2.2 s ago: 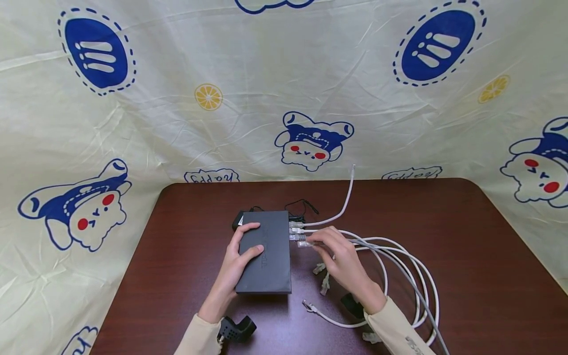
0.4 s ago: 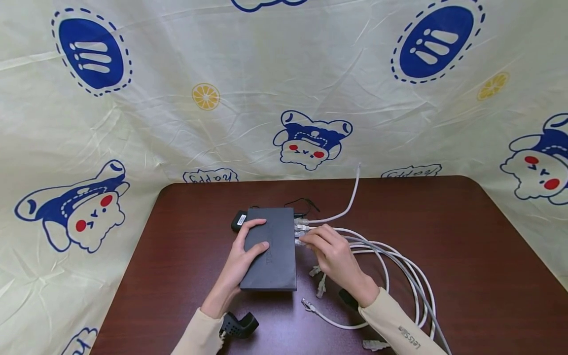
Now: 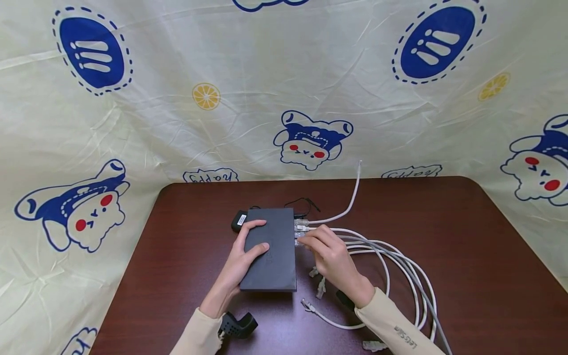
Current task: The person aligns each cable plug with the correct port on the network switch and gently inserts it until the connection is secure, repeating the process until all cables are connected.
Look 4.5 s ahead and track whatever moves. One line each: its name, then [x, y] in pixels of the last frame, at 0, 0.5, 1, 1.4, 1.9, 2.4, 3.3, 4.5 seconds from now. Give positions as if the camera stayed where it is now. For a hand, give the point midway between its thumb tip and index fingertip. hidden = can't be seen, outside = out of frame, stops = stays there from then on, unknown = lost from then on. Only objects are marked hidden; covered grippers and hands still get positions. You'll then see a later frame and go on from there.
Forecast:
right hand: [312, 239] [311, 237] [316, 239] [327, 243] [333, 249] [330, 260] [324, 280] [332, 272]

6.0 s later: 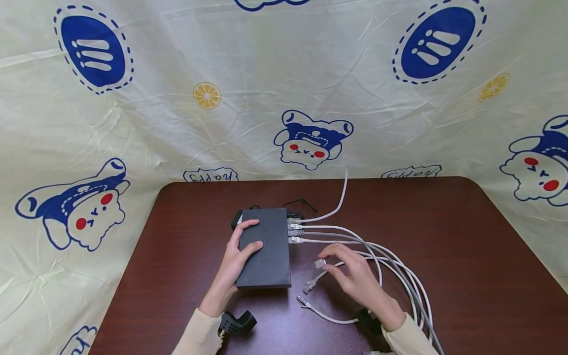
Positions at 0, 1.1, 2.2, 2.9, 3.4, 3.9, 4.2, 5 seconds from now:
white ethernet cable: [322, 263] [313, 248] [301, 247] stops
right hand: [330, 261] [326, 245] [314, 243] stops

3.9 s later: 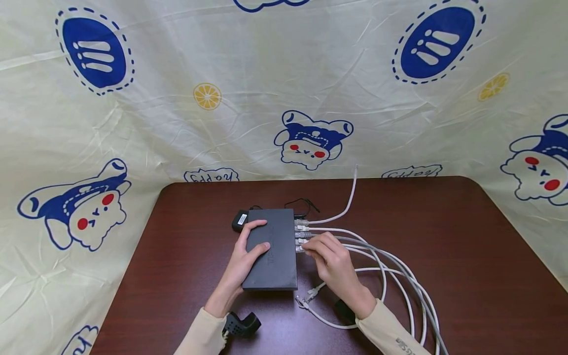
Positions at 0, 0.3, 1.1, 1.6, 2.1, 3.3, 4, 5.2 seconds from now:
right hand: [313, 246] [312, 246] [314, 246] [316, 248] [322, 249] [327, 266] [323, 277] [325, 286]

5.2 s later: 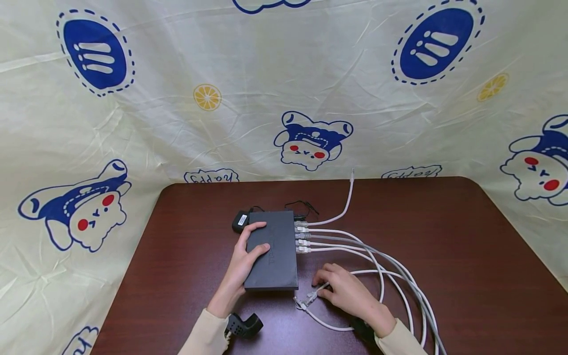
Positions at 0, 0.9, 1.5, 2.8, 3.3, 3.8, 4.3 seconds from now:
white ethernet cable: [312, 295] [312, 294] [312, 290] [314, 265] [311, 259] [309, 259] [307, 257]
right hand: [325, 286] [325, 285] [325, 283] [326, 262] [326, 257] stops

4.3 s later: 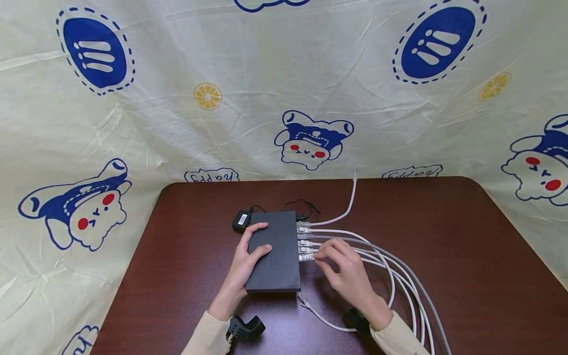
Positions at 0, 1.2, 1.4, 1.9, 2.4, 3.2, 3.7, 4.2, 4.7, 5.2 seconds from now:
right hand: [324, 257] [321, 257] [322, 257] [322, 257] [322, 257] [324, 257] [322, 253] [311, 261] [303, 268] [302, 269]

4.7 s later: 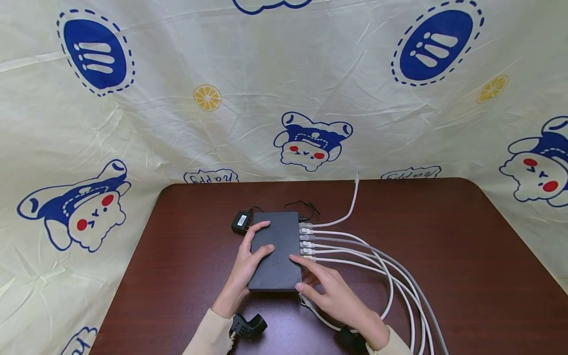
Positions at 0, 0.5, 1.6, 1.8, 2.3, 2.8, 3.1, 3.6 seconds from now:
dark gray network switch: [276, 251] [276, 252] [275, 267] [274, 270] stops
left hand: [282, 232] [283, 233] [277, 247] [276, 250] [276, 256] stops
right hand: [302, 269] [301, 270] [300, 278] [299, 281] [297, 287] stops

